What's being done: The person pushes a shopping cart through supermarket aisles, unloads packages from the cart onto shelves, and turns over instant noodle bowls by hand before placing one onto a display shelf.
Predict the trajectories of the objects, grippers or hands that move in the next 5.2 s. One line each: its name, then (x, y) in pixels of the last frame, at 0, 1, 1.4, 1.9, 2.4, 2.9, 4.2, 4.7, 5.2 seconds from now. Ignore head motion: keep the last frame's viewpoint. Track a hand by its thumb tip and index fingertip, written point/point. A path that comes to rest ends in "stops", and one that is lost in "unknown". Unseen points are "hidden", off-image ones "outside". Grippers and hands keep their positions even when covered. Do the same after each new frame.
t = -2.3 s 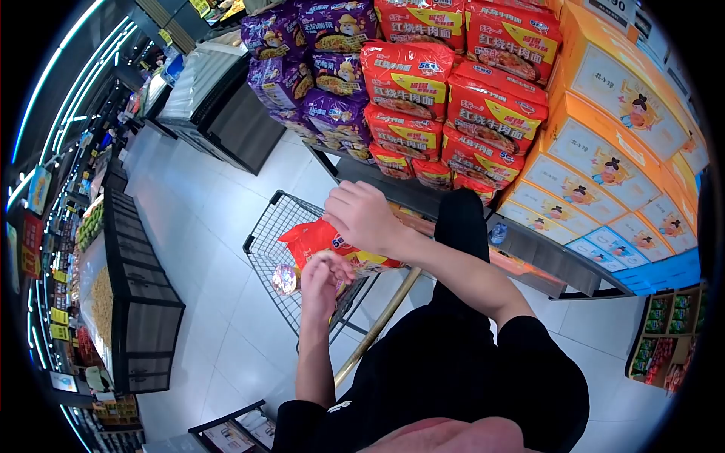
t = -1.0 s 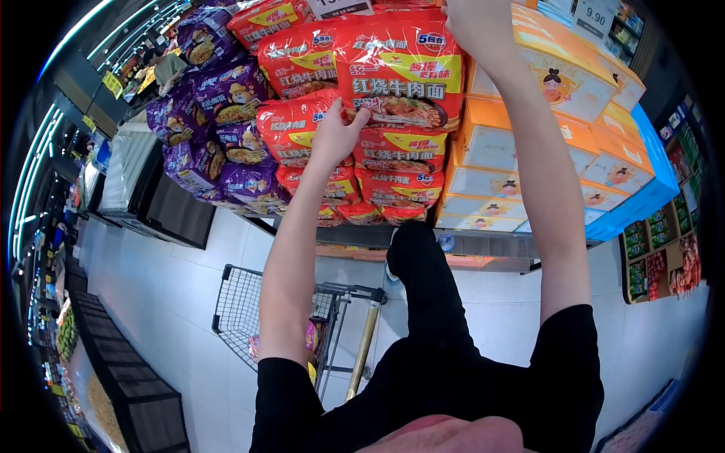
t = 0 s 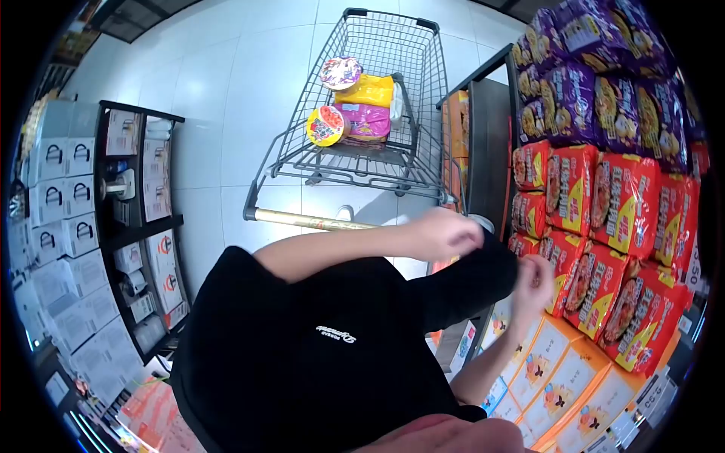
wire shopping cart with gold handle: (365, 130) (351, 173) (358, 179) (364, 178) (364, 178) (366, 170) (383, 124) (382, 116) (383, 100)
instant noodle bowl with yellow lid: (325, 126) (321, 157) (325, 170) (323, 171) (324, 171) (321, 161) (327, 133) (331, 124) (333, 107)
left hand: (472, 247)/(472, 245) (329, 211)/(341, 198) (336, 170)/(334, 151) (338, 171)/(332, 138) (331, 168)/(331, 135) (346, 154)/(348, 133) (330, 245)/(332, 234) (291, 224)/(290, 209) (291, 190)/(285, 185)
right hand: (530, 262)/(530, 260) (374, 261)/(383, 266) (365, 266)/(372, 261) (366, 268)/(375, 273) (365, 263)/(375, 268) (366, 254)/(377, 261) (381, 275)/(380, 265) (415, 240)/(419, 235) (414, 196)/(420, 206)

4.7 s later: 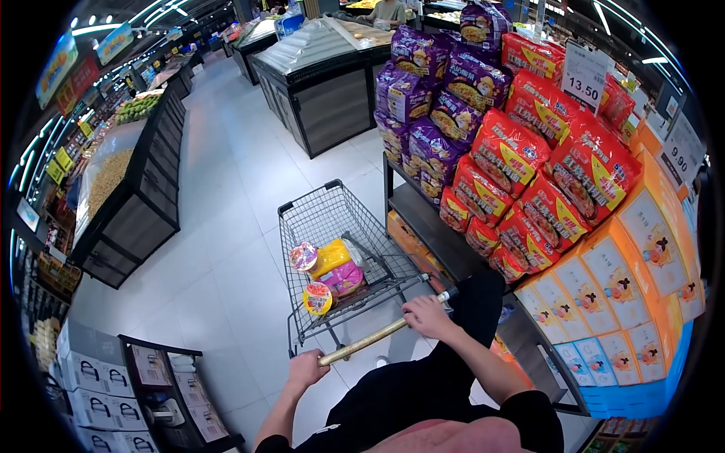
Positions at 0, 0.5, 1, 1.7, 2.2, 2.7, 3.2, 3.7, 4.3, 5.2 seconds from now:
wire shopping cart with gold handle: (346, 268) (343, 254) (343, 234) (321, 219) (316, 212) (315, 220) (319, 231) (317, 236) (318, 240) (300, 254)
instant noodle bowl with yellow lid: (318, 298) (317, 281) (321, 252) (298, 232) (294, 231) (293, 244) (297, 258) (298, 265) (303, 272) (294, 290)
left hand: (328, 367)/(321, 359) (315, 346)/(308, 345) (298, 308)/(293, 307) (286, 277)/(283, 277) (283, 274)/(280, 274) (287, 285)/(286, 287) (296, 304)/(294, 305) (300, 307)/(298, 310) (318, 320)/(316, 320) (341, 334)/(334, 333)
right hand: (407, 313)/(409, 309) (391, 294)/(402, 298) (373, 261)/(382, 266) (362, 237)/(374, 243) (360, 238)/(373, 245) (367, 248)/(379, 250) (375, 263)/(389, 268) (377, 259)/(382, 259) (393, 250)/(397, 250) (386, 236)/(388, 238)

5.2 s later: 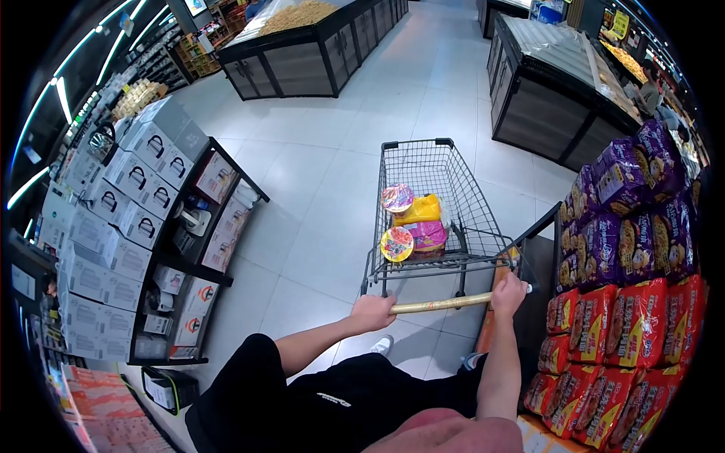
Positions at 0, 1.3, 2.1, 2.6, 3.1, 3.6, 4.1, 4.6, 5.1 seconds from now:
wire shopping cart with gold handle: (431, 221) (390, 193) (420, 231) (435, 267) (433, 260) (420, 228) (404, 181) (428, 158) (468, 133)
instant noodle bowl with yellow lid: (397, 243) (356, 206) (383, 246) (395, 283) (394, 277) (383, 243) (370, 195) (394, 165) (439, 138)
left hand: (393, 314)/(388, 308) (334, 247)/(331, 245) (345, 284)/(345, 282) (356, 321)/(355, 319) (354, 319)/(354, 317) (349, 286)/(348, 283) (349, 232)/(347, 228) (367, 198)/(367, 192) (406, 162)/(406, 159)
right hand: (505, 278)/(505, 281) (446, 246)/(446, 250) (459, 289)/(461, 295) (463, 345)/(469, 339) (465, 341)/(468, 332) (457, 311)/(460, 301) (447, 263)/(455, 256) (479, 242)/(483, 241) (506, 208)/(506, 209)

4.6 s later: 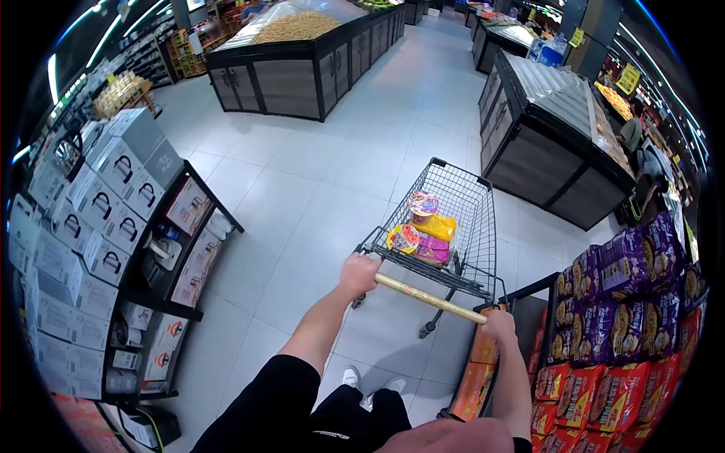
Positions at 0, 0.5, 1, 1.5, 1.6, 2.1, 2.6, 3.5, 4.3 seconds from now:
wire shopping cart with gold handle: (442, 236) (484, 206) (511, 195) (522, 177) (525, 173) (540, 174) (565, 182) (587, 194) (598, 195)
instant noodle bowl with yellow lid: (403, 239) (453, 208) (484, 191) (496, 169) (499, 165) (518, 161) (546, 169) (574, 176) (589, 181)
left hand: (371, 276)/(373, 272) (415, 235)/(416, 232) (442, 206)/(442, 206) (464, 176)/(465, 173) (468, 171)/(469, 168) (489, 161)/(490, 158) (517, 160)/(518, 159) (550, 160)/(551, 159) (571, 166)/(571, 165)
right hand: (483, 326)/(486, 322) (511, 288)/(511, 287) (527, 267)/(525, 266) (530, 246)/(531, 246) (531, 242)/(532, 243) (535, 235)/(536, 236) (553, 230)/(555, 232) (572, 219)/(573, 220) (582, 215)/(581, 219)

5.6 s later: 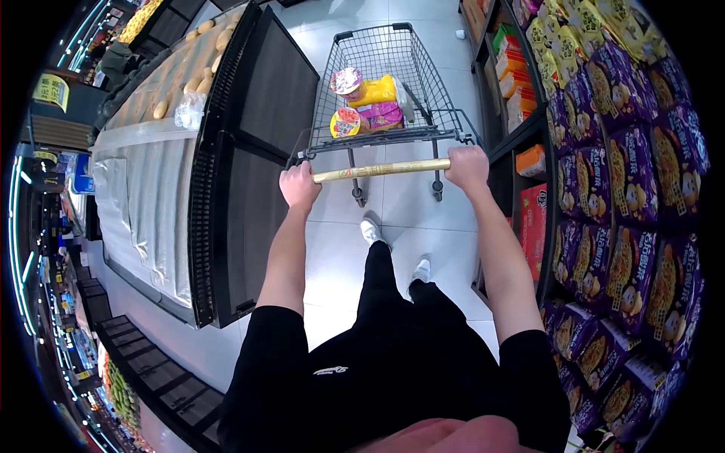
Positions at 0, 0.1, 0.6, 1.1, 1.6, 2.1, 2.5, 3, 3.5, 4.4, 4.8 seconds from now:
wire shopping cart with gold handle: (379, 100) (375, 92) (350, 46) (353, 42) (373, 22) (395, 11) (394, 1) outside outside outside outside
instant noodle bowl with yellow lid: (346, 123) (340, 114) (318, 63) (322, 56) (342, 39) (367, 25) (366, 14) outside outside outside outside
left hand: (309, 176)/(309, 175) (306, 164)/(305, 163) (294, 99)/(292, 98) (296, 100)/(298, 99) (309, 82)/(311, 80) (329, 67)/(326, 65) (328, 56)/(326, 53) (334, 12)/(332, 11) outside outside outside
right hand: (452, 164)/(455, 163) (446, 155)/(449, 153) (420, 96)/(420, 95) (422, 93)/(425, 95) (428, 74)/(430, 75) (442, 65)/(444, 64) (438, 50)/(441, 48) (426, 4)/(427, 2) outside outside outside

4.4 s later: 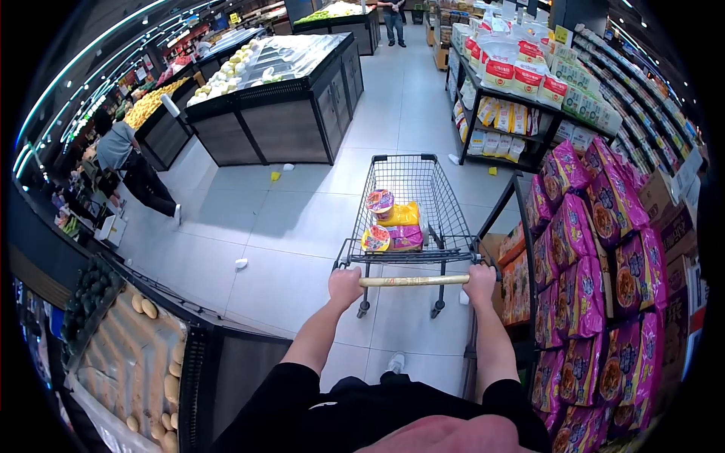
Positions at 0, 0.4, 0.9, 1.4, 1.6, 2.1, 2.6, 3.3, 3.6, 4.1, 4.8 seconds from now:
wire shopping cart with gold handle: (408, 221) (413, 193) (412, 157) (419, 146) (427, 143) (449, 132) (466, 120) (493, 108) (506, 110) (527, 119) (540, 129)
instant noodle bowl with yellow lid: (376, 239) (383, 207) (383, 166) (394, 146) (401, 140) (429, 127) (449, 114) (477, 101) (491, 103) (514, 111) (528, 118)
left hand: (358, 283)/(356, 281) (366, 245)/(366, 243) (365, 194)/(364, 191) (366, 165)/(365, 161) (369, 155)/(369, 152) (388, 131)/(388, 130) (412, 114)/(412, 112) (451, 100)/(452, 98) (466, 99)/(467, 97) (486, 102)/(487, 100) (495, 104)/(496, 104)
right hand: (469, 279)/(471, 277) (470, 248)/(472, 244) (458, 217)/(458, 215) (438, 209)/(446, 212) (432, 204)/(440, 210) (431, 181)/(435, 187) (447, 157)/(450, 162) (476, 137)/(480, 139) (487, 135)/(491, 137) (506, 139)/(507, 141) (516, 139)/(516, 141)

